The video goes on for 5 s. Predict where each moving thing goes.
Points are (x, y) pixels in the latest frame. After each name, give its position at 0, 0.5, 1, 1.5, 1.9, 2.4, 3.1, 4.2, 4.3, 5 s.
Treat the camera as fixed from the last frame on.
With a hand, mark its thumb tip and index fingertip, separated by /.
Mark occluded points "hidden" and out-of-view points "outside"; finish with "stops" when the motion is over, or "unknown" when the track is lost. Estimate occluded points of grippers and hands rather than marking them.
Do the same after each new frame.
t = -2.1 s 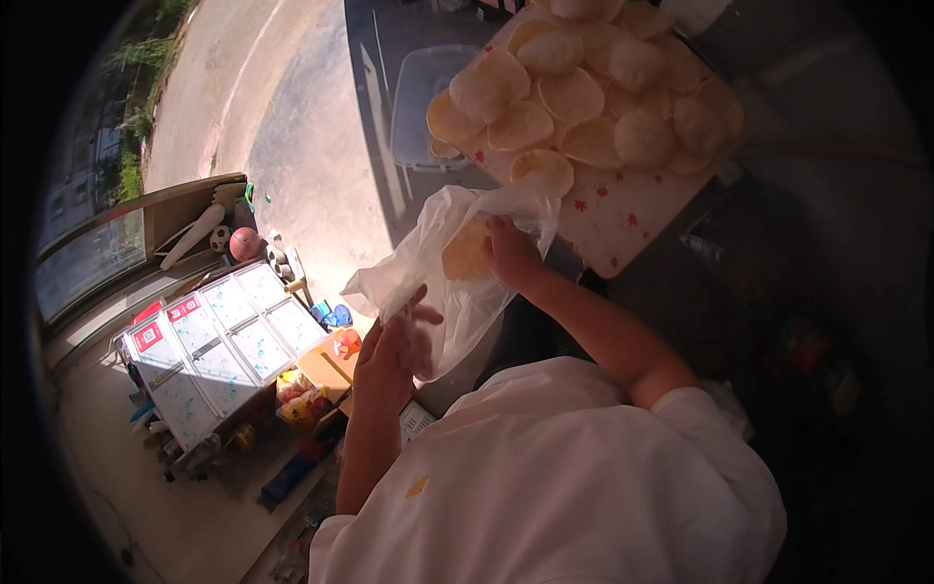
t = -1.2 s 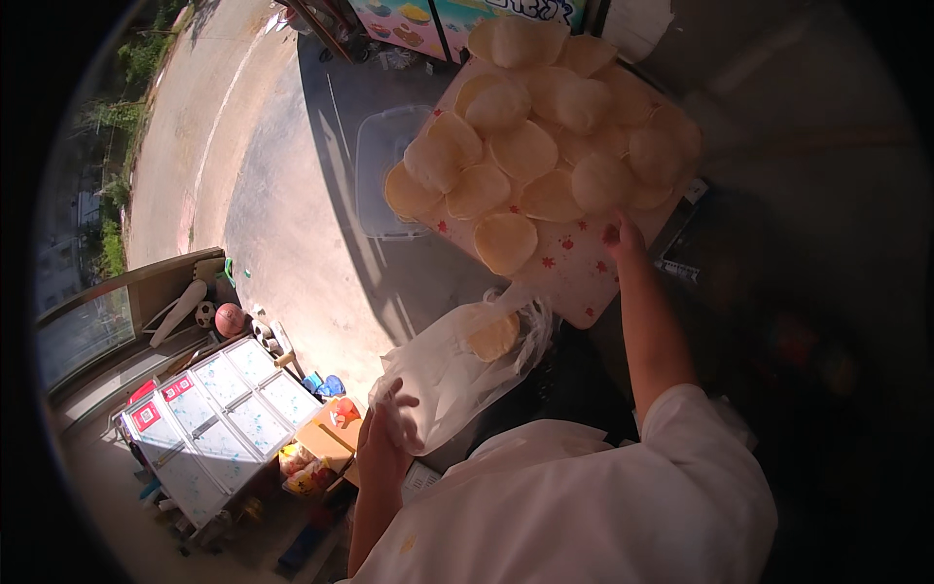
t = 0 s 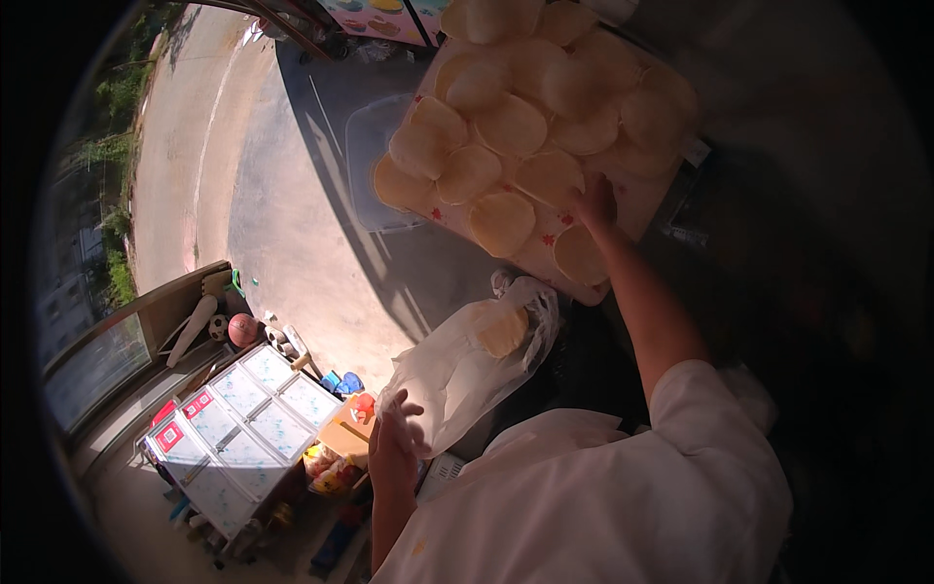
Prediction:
translucent plastic bag: (464, 361) (445, 368) (446, 365) (432, 359) (430, 342) (438, 342) (439, 342) (460, 333) (459, 332) (448, 337)
small stack of round crackers: (502, 331) (462, 345) (477, 331) (458, 327) (451, 302) (472, 296) (463, 300) hidden hidden hidden
round pale cracker: (579, 255) (579, 255) (579, 255) (579, 255) (570, 266) (562, 267) (508, 290) hidden hidden hidden
round pale cracker: (549, 178) (518, 223) (498, 230) (595, 255) (596, 247) (579, 251) (538, 279) hidden hidden hidden
round pale cracker: (502, 222) (502, 222) (483, 234) (579, 261) (580, 255) (569, 258) (522, 288) hidden hidden hidden
left hand: (382, 407)/(403, 394) (383, 409)/(404, 395) (380, 410)/(398, 398) (364, 404)/(382, 384) (350, 406)/(365, 378) (357, 401)/(369, 372) (376, 382)/(388, 352) (399, 405)/(396, 378) (403, 408)/(395, 379) (386, 388)/(392, 375)
right hand: (573, 188)/(587, 181) (547, 200)/(551, 194) (522, 211)/(521, 198) (619, 258)/(621, 244) (605, 259)/(612, 242) (587, 260)/(597, 245) (554, 271)/(541, 248) (531, 185)/(530, 177) (531, 180)/(529, 172) (581, 155)/(577, 155)

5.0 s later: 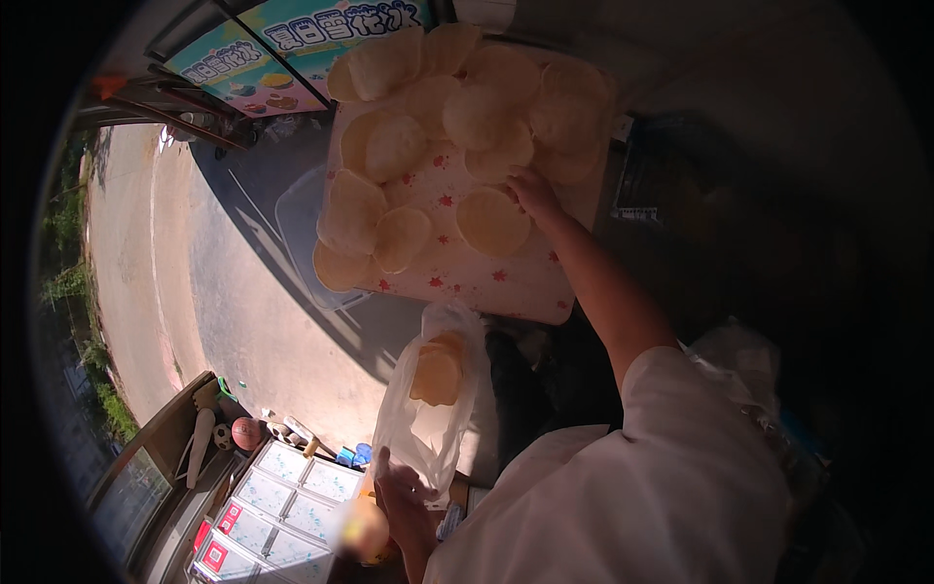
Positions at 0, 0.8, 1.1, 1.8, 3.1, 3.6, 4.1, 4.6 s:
translucent plastic bag: (428, 401) (449, 391) (439, 395) (440, 400) (402, 419) (422, 412) (397, 396) (403, 397)
round pale cracker: (492, 222) (492, 222) (486, 220) (475, 235) (434, 375) hidden hidden hidden
round pale cracker: (501, 153) (491, 221) (495, 211) (485, 229) (444, 372) hidden hidden hidden
round pale cracker: (400, 238) (400, 238) (400, 238) (491, 232) (451, 383) hidden hidden hidden
left hand: (386, 466)/(388, 450) (399, 464)/(403, 438) (399, 466)/(405, 441) (397, 468)/(401, 444) (387, 467)/(383, 431) (431, 480)/(384, 439) (385, 494)/(325, 460) (358, 480)/(345, 456)
right hand: (507, 177)/(503, 178) (523, 224)/(518, 213) (497, 241)/(488, 215) (524, 218)/(506, 194) (466, 358)/(445, 340) (429, 367)/(425, 349) (433, 345)/(432, 319) (566, 133)/(594, 102)

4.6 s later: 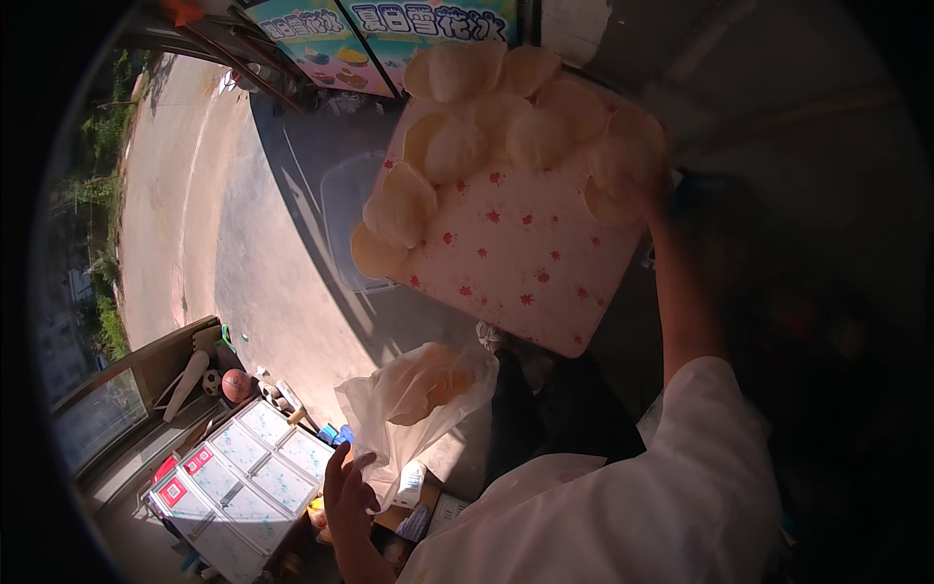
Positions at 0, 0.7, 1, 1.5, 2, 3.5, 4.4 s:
translucent plastic bag: (413, 401) (446, 393) (446, 400) (454, 399) (462, 398) hidden (451, 389)
round pale cracker: (619, 166) (556, 237) (546, 262) (546, 262) (546, 262) (601, 191) (550, 232)
round pale cracker: (613, 203) (613, 203) (613, 203) (556, 254) (546, 265) (602, 193) (560, 231)
round pale cracker: (639, 134) (639, 134) (639, 134) (639, 134) (639, 134) (616, 185) (566, 225)
left hand: (355, 469)/(347, 444) (380, 466)/(371, 444) (385, 469)/(375, 447) unknown
right hand: (611, 178)/(642, 151) (558, 273)/(546, 253) (574, 254)/(586, 234) (580, 253)/(580, 238) (609, 197)/(615, 194) (620, 171)/(622, 159) (584, 231)/(581, 218)

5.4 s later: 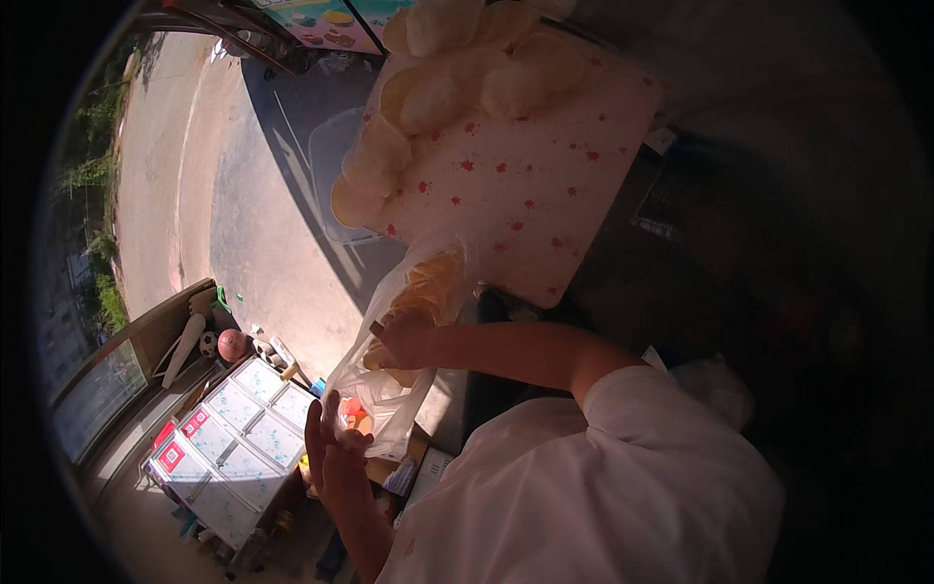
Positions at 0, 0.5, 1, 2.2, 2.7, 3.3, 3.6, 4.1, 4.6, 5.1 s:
translucent plastic bag: (401, 336) (386, 340) (362, 326) (315, 361) (349, 402) (420, 407) (409, 485) (378, 386) (430, 388) (496, 515)
round pale cracker: (514, 88) (514, 88) (514, 88) (386, 309) hidden hidden hidden hidden hidden hidden
left hand: (359, 441)/(328, 402) (298, 421)/(290, 391) (284, 407)/(283, 377) (261, 422)/(280, 385) (314, 474)/(305, 411) (260, 459)/(229, 429) (201, 440)/(183, 418) (190, 381)/(173, 352) (243, 366)/(236, 335) (311, 479)/(290, 467)
right hand: (382, 357)/(380, 333) (535, 213)/(535, 217) (559, 196)/(563, 195) (449, 292)/(436, 288) (399, 373)/(388, 369) (615, 339)/(599, 323) (747, 359)/(733, 372) (730, 157)/(709, 135) (726, 223)/(711, 220) (815, 428)/(800, 407)

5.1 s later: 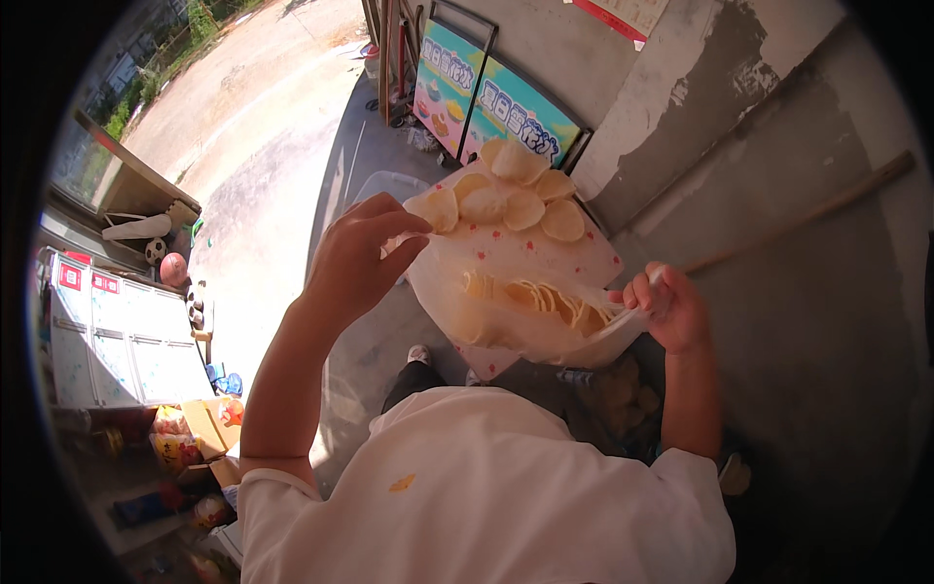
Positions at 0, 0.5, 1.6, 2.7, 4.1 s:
translucent plastic bag: (518, 304) (489, 356) (496, 349) (480, 313) (515, 315)
left hand: (414, 246)/(423, 226) (537, 294)/(546, 274) (529, 301)/(534, 281) (418, 234)/(415, 227) (486, 358)/(506, 346)
right hand: (666, 289)/(658, 290) (539, 288)/(521, 302) (528, 339)/(531, 299) (568, 331)/(565, 292) (472, 363)/(478, 334)

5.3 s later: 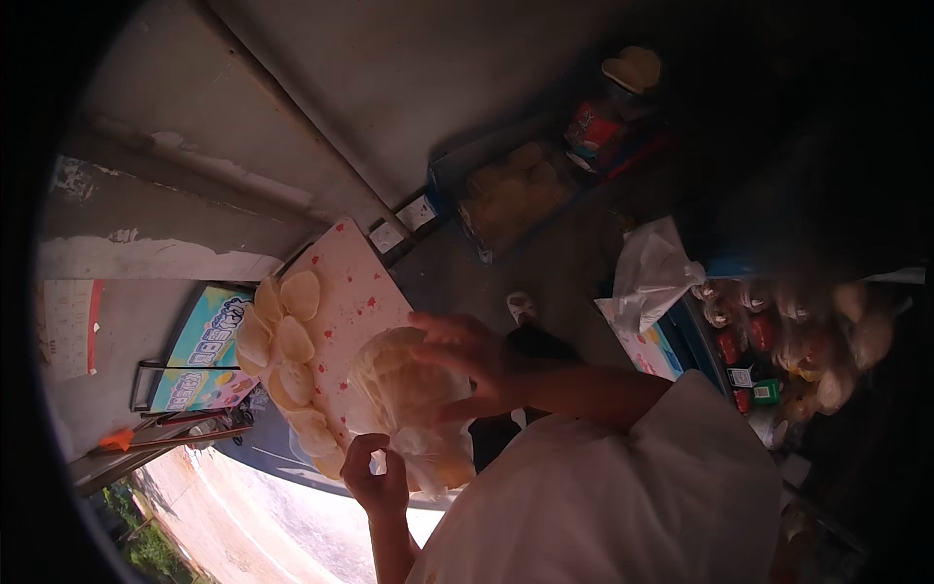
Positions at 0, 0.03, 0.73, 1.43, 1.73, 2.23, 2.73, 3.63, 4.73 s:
translucent plastic bag: (413, 401) (421, 400) (531, 308) (489, 338) (433, 392) (399, 486) (429, 495) (418, 480) (458, 432)
blue mesh net: (547, 219) (547, 219) (565, 227) (542, 230) (542, 230) hidden hidden hidden hidden
left hand: (391, 443)/(384, 442) (404, 432)/(397, 428) (503, 323)/(505, 319) (463, 384)/(467, 375) (402, 413)/(408, 407) (371, 462)/(374, 455) (415, 467)/(408, 455) (404, 461)/(411, 441) (375, 410)/(375, 405)
right hand: (437, 399)/(418, 353) (514, 307)/(505, 275) (580, 187)/(580, 187) (553, 266)/(549, 262) (529, 343)/(523, 337) (451, 481)/(421, 467) (441, 479)/(414, 466) (433, 466)/(431, 468) (412, 474)/(407, 448)

